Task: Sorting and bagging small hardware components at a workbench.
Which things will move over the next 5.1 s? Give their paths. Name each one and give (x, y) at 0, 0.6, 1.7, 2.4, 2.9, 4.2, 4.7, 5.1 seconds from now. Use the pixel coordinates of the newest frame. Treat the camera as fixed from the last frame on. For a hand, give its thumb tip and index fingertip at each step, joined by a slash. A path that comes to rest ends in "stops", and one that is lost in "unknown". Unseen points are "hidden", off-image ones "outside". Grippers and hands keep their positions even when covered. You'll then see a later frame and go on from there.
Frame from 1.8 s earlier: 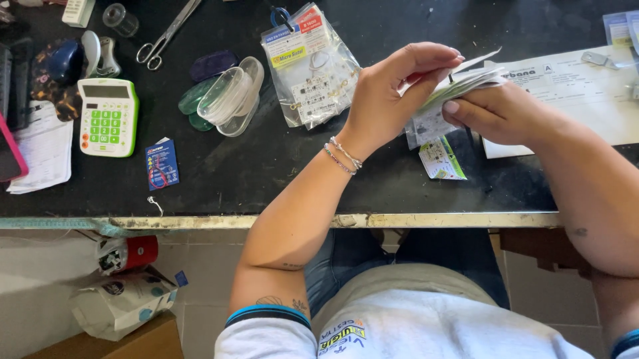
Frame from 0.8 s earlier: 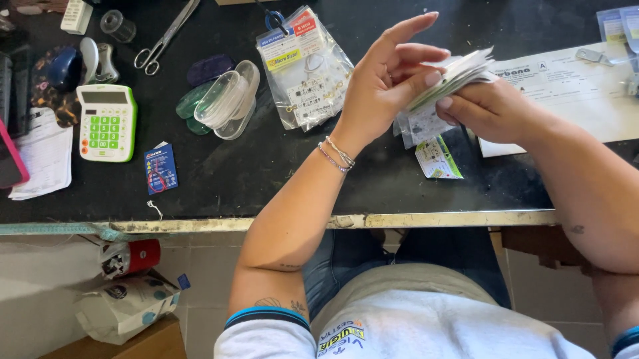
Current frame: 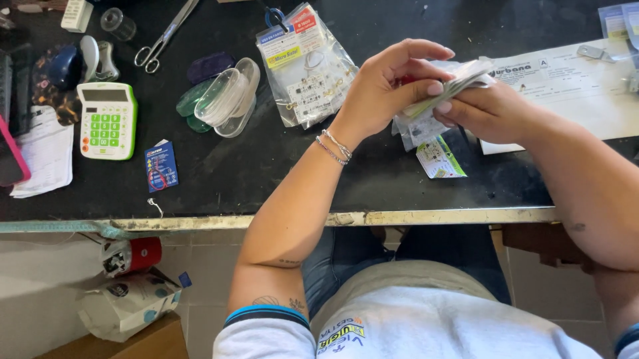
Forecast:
stack of clear plastic parts bags: (442, 98) (436, 99) (432, 104) (435, 110) (449, 108) (448, 100) (422, 88) (419, 87)
black zip tie: (472, 140) (484, 140) (509, 137) (510, 141) hidden (493, 96) (462, 89) (472, 63)
left hand: (442, 88)/(449, 56) (436, 67)/(443, 76) (441, 78)/(431, 94) (444, 84)/(430, 96) (451, 87)/(440, 95) (443, 78)/(430, 98) (415, 54)/(411, 75) (409, 49)/(395, 71)
right hand: (442, 108)/(447, 122) (444, 102)/(461, 129) (457, 92)/(471, 115) (450, 97)/(451, 121) (461, 69)/(474, 104) (488, 51)/(484, 53) (466, 88)/(460, 54) (543, 67)/(499, 81)

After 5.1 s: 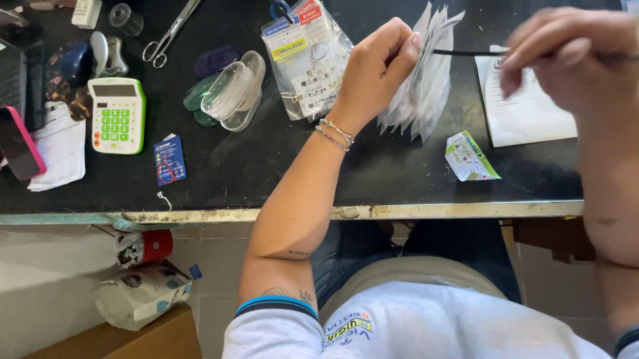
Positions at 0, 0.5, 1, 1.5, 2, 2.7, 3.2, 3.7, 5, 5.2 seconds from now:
stack of clear plastic parts bags: (424, 80) (446, 88) (448, 108) (450, 97) (446, 91) (451, 86) (454, 77) (454, 62) (461, 68) (464, 69)
black zip tie: (479, 54) (483, 76) (473, 73) (482, 65) (494, 52) (507, 56) (527, 88) (488, 79) (488, 98) (493, 98)
left hand: (414, 41)/(400, 63) (438, 65)/(421, 80) (450, 77)/(440, 72) (448, 64)/(433, 73) (463, 83)/(453, 53) (468, 111)/(456, 48) (464, 82)/(456, 48) (459, 73)/(450, 44) (439, 67)/(458, 49) (441, 66)/(461, 51)
right hand: (553, 57)/(507, 72) (502, 45)/(498, 56) (451, 87)/(439, 50) (474, 81)/(454, 55) (461, 66)/(471, 49) (462, 57)/(476, 51) (466, 65)/(474, 42) (505, 58)/(503, 53) (475, 56)/(480, 76) (476, 56)/(485, 81)

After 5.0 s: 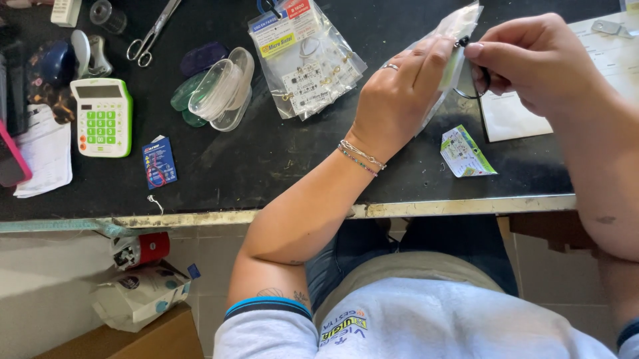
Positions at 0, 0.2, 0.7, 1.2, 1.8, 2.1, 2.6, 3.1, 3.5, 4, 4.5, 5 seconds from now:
stack of clear plastic parts bags: (451, 62) (454, 63) (455, 61) (455, 58) (455, 60) (456, 61) (455, 67) (444, 78) (447, 64) (454, 69) (457, 86) (459, 89)
black zip tie: (479, 93) (484, 93) (480, 86) (480, 92) (479, 95) (477, 97) (455, 80) (444, 63) (432, 72) (441, 85) (446, 92) (449, 93)
left hand: (429, 61)/(448, 42) (431, 60)/(451, 44) (430, 58)/(446, 43) (448, 61)/(451, 41) (441, 59)/(451, 40) (439, 61)/(452, 42) (437, 60)/(451, 47) (422, 63)/(440, 38) (464, 78)/(432, 35) (470, 93)/(444, 54) (474, 117)/(461, 55) (464, 109)/(457, 66)
right hand: (466, 49)/(471, 70) (467, 49)/(476, 75) (475, 41)/(486, 70) (473, 42)/(476, 69) (470, 48)/(469, 68) (466, 53)/(475, 72) (456, 58)/(481, 76) (462, 44)/(454, 32) (442, 63)/(441, 22) (449, 70)/(451, 45) (451, 74)/(458, 52) (450, 57)/(457, 54)

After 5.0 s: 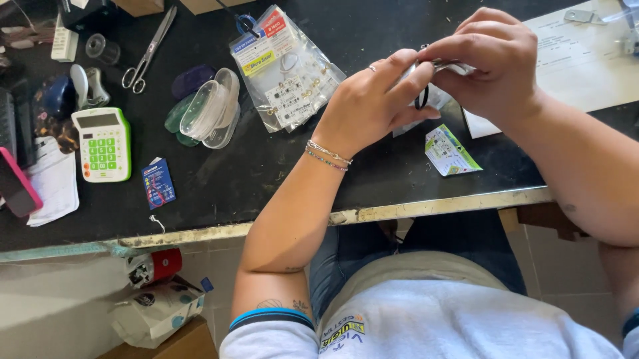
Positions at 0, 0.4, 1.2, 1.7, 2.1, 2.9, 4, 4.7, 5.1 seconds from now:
stack of clear plastic parts bags: (431, 92) (432, 90) (434, 88) (438, 81) (421, 84) (404, 121) (401, 112) (402, 95) (415, 100)
black zip tie: (422, 97) (424, 96) (421, 94) (411, 87) (413, 106) (443, 120) (470, 125) (426, 67) hidden
left hand: (439, 110)/(427, 70) (438, 106)/(418, 64) (428, 108)/(416, 62) (430, 109)/(418, 66) (405, 70)/(406, 48) (410, 91)/(393, 105) (404, 78)/(394, 96) (392, 70)/(387, 82) (407, 80)/(397, 92)
right hand: (418, 62)/(425, 59) (430, 57)/(419, 53) (421, 75)/(418, 50) (419, 71)/(436, 39) (418, 77)/(426, 64) (416, 108)/(420, 95) (429, 77)/(425, 59) (431, 67)/(431, 79) (429, 76)/(434, 87)

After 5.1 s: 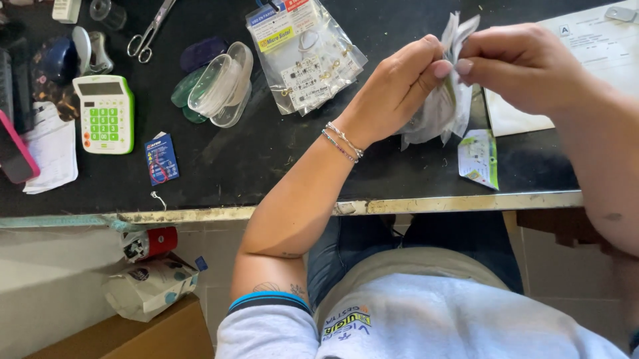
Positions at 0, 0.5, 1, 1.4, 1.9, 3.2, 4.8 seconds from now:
stack of clear plastic parts bags: (444, 90) (449, 92) (451, 97) (448, 85) (447, 86) (446, 86) (428, 66)
left hand: (444, 66)/(429, 80) (445, 66)/(435, 81) (451, 66)/(434, 83) (430, 58)/(448, 73) (452, 73)/(432, 72) (450, 61)/(431, 80) (423, 41)/(406, 62)
right hand: (459, 66)/(463, 78) (462, 72)/(473, 85) (459, 70)/(474, 86) (464, 61)/(469, 75) (467, 65)/(467, 75) (461, 73)/(470, 82) (529, 18)/(494, 4)

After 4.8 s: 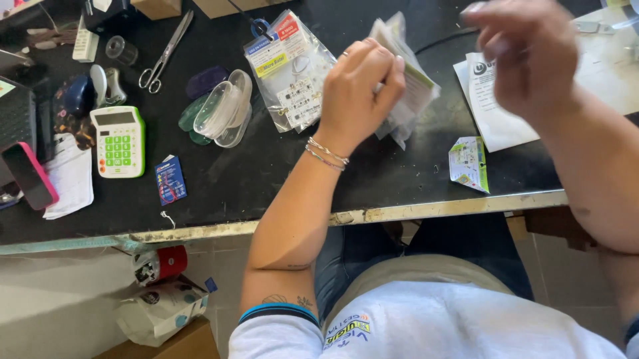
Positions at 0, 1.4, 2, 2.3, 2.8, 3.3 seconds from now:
stack of clear plastic parts bags: (404, 85) (408, 107) (411, 113) (412, 112) (413, 117) (413, 119)
black zip tie: (444, 40) (458, 62) (473, 33) (431, 62) (441, 69) (439, 73)
left hand: (398, 64)/(385, 82) (422, 80)/(392, 23) (417, 80)/(416, 68) (418, 80)/(411, 58) (424, 89)/(412, 67) (425, 92)/(412, 69)
right hand: (489, 39)/(457, 29) (439, 82)/(420, 59) (461, 57)/(442, 50) (455, 46)/(423, 44) (449, 69)/(447, 55) (440, 66)/(445, 64)

